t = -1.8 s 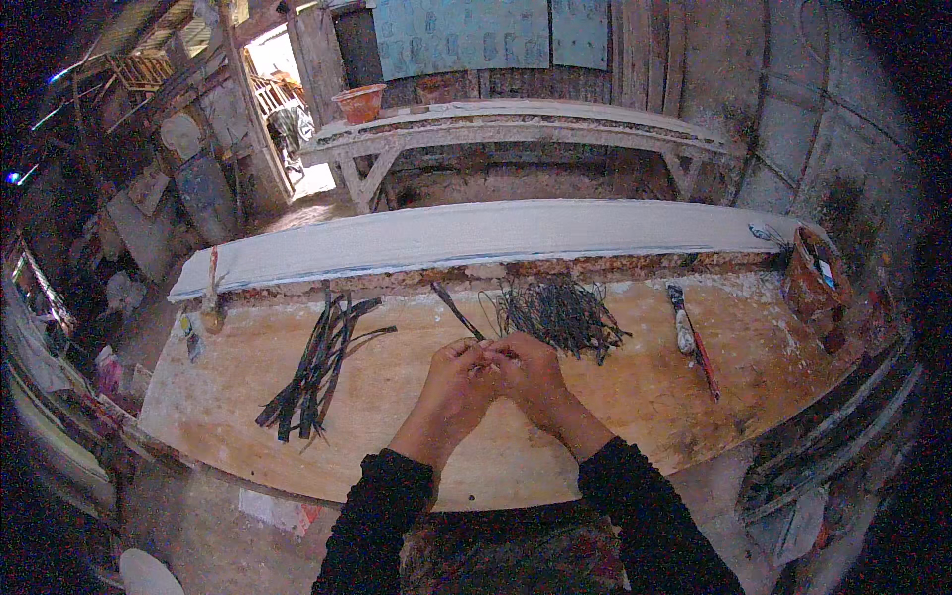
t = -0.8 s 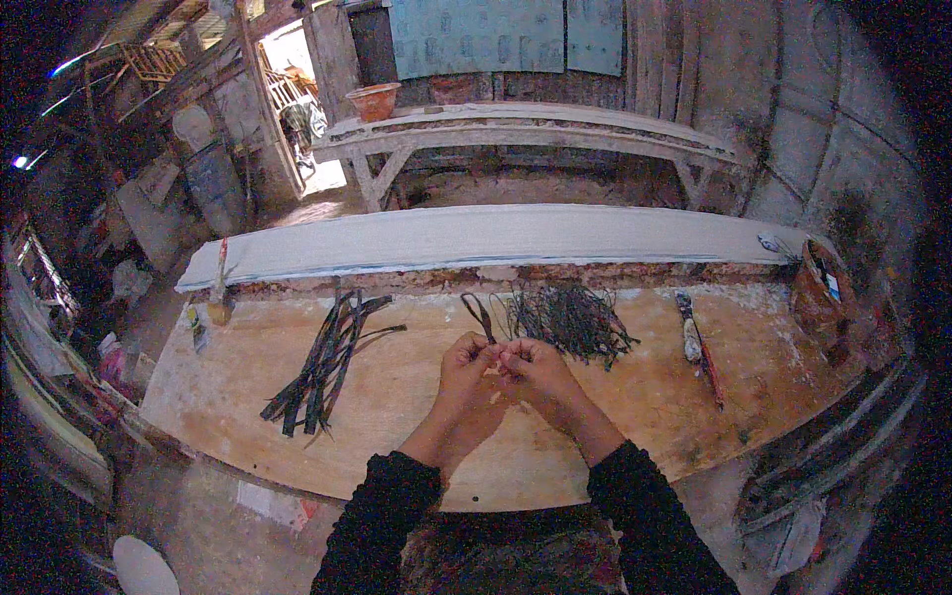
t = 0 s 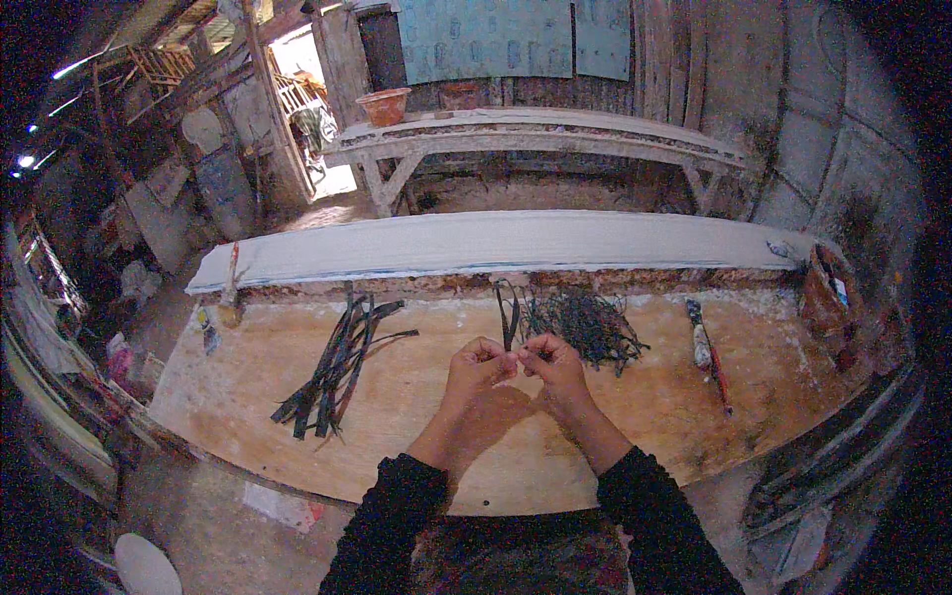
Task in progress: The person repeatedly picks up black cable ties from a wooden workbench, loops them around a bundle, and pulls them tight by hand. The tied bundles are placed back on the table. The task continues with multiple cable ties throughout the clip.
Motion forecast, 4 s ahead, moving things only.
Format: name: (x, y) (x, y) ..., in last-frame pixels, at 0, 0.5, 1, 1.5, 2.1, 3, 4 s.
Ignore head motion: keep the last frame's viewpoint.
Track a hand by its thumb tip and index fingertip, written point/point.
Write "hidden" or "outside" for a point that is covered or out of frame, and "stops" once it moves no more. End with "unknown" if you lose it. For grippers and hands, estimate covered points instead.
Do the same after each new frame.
black plastic tie bundle: (509, 327) (517, 325) (507, 353) stops
left hand: (508, 353)/(502, 355) (507, 350)/(507, 349) (503, 353)/(498, 346) (507, 351)/(501, 337) (508, 356)/(507, 348) (512, 359)/(498, 336) (504, 356)/(502, 348)

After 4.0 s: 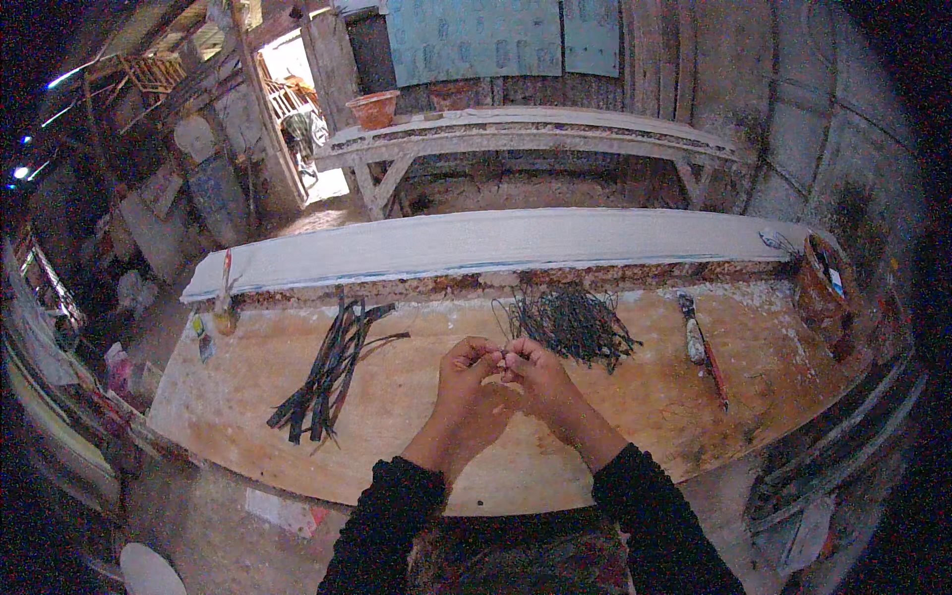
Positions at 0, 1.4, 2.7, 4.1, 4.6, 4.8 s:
black plastic tie bundle: (503, 354) (506, 363) (514, 377) (496, 362) (514, 363) (512, 354)
left hand: (497, 356)/(494, 348) (508, 367)/(505, 360) (503, 371)/(502, 368) (491, 352)/(484, 351) (526, 370)/(523, 346) (510, 360)/(507, 347)
right hand: (502, 358)/(502, 359) (510, 363)/(511, 359) (527, 366)/(532, 350) (490, 372)/(497, 358) (517, 342)/(521, 345) (529, 333)/(530, 334)

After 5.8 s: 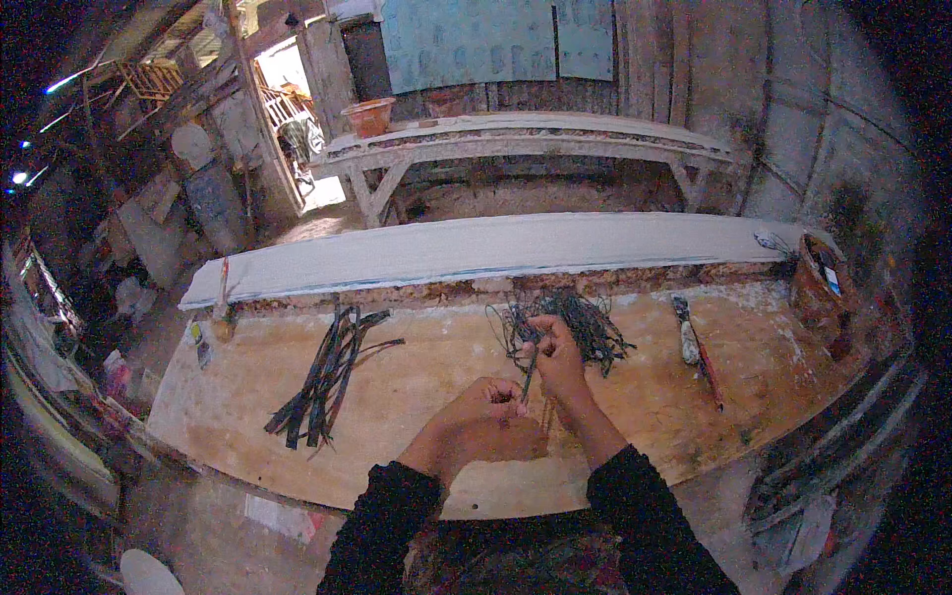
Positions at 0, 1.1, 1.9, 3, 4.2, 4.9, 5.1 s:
black plastic tie bundle: (530, 370) (475, 374) (520, 351) (510, 352) (467, 371) (523, 366) (537, 368)
left hand: (522, 408)/(514, 405) (478, 351)/(474, 354) (506, 377)/(502, 381) (500, 367)/(498, 364) (471, 345)/(464, 347) (517, 381)/(518, 380) (537, 407)/(537, 405)
right hand: (527, 346)/(529, 327) (478, 400)/(479, 395) (537, 336)/(541, 334) (519, 350)/(527, 349) (470, 416)/(470, 408) (530, 338)/(540, 341) (533, 332)/(537, 330)

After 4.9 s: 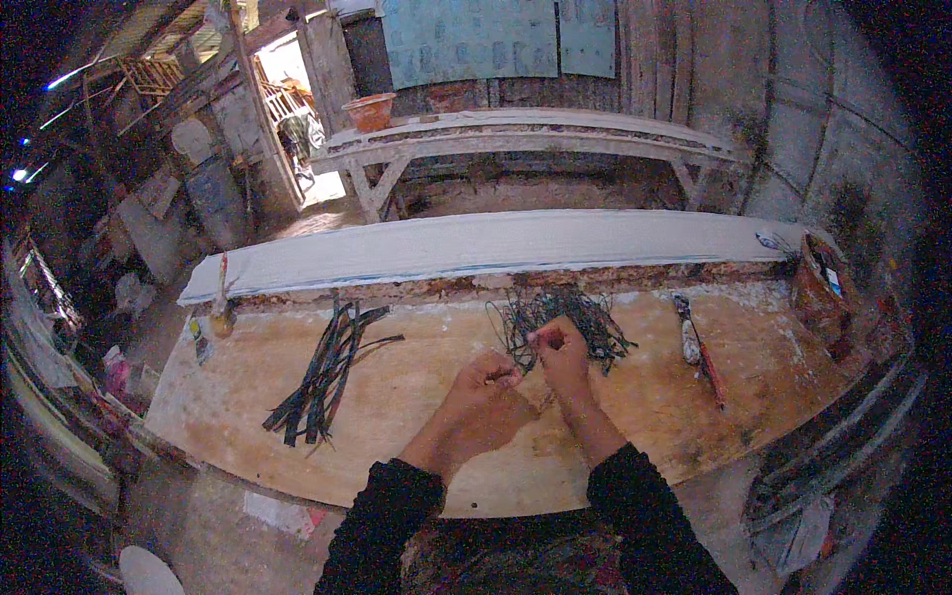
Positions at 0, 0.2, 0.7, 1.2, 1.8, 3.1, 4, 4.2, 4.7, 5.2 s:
black plastic tie bundle: (522, 364) (536, 366) (514, 343) (458, 362) (488, 356) (479, 343) (450, 368) (458, 365) (462, 348) (460, 349)
left hand: (516, 379)/(517, 378) (536, 405)/(536, 403) (497, 363)/(494, 364) (457, 337)/(452, 342) (472, 347)/(469, 346) (459, 336)/(459, 339) (435, 339)/(430, 340) (438, 336)/(442, 339) (442, 327)/(461, 326) (449, 331)/(464, 331)
right hand: (529, 336)/(539, 340) (532, 330)/(536, 328) (537, 333)/(540, 330) (471, 413)/(468, 405) (499, 366)/(509, 363) (512, 351)/(521, 356) (469, 392)/(481, 394) (480, 387)/(492, 390) (548, 335)/(557, 325) (559, 332)/(566, 319)

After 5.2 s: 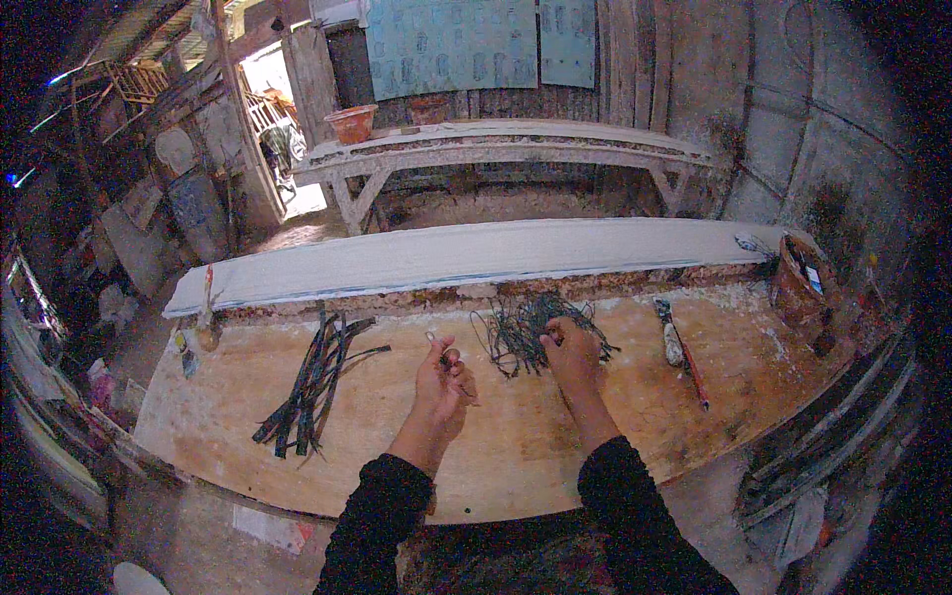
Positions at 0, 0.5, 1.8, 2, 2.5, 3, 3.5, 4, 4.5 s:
black plastic tie bundle: (448, 358) (467, 363) (473, 372) (472, 374) (466, 367) (447, 361) (456, 364) (490, 372) (460, 368)
left hand: (436, 341)/(451, 340) (473, 354)/(484, 349) (467, 352)/(490, 345) (467, 352)/(495, 345) (439, 353)/(476, 359) (441, 347)/(456, 352) (456, 347)/(462, 358) (508, 379)/(512, 378) (464, 350)/(475, 349)
right hand: (544, 339)/(552, 326) (503, 355)/(511, 342) (489, 372)/(491, 366) (490, 376)/(490, 369) (475, 386)/(478, 379) (535, 341)/(537, 327) (545, 347)/(539, 338) (512, 367)/(503, 351) (526, 360)/(529, 343)

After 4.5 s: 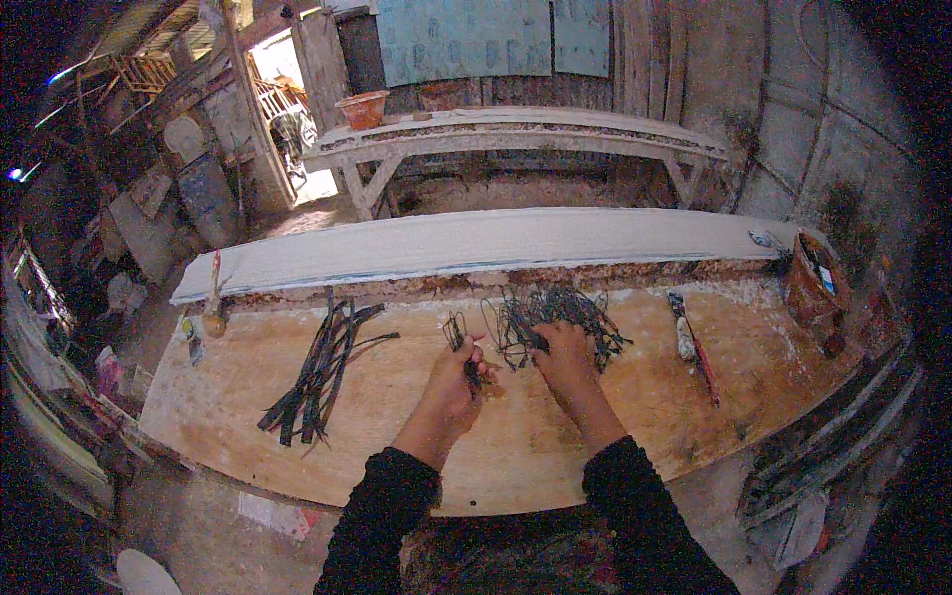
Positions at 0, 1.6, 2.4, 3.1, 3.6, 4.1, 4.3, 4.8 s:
black plastic tie bundle: (467, 357) (452, 349) (468, 357) (449, 350) (455, 349) (466, 350) (478, 352) (461, 348)
left hand: (472, 339)/(483, 338) (443, 328)/(458, 339) (467, 340)/(483, 352) (442, 330)/(456, 338) (462, 335)/(461, 353) (467, 338)/(480, 336) (490, 342)/(504, 343) (461, 334)/(470, 344)
right hand: (534, 350)/(538, 333) (513, 347)/(515, 341) (486, 387)/(483, 376) (565, 333)/(573, 315) (544, 333)/(551, 315) (499, 358)/(503, 342) (492, 369)/(492, 357) (514, 354)/(519, 346)

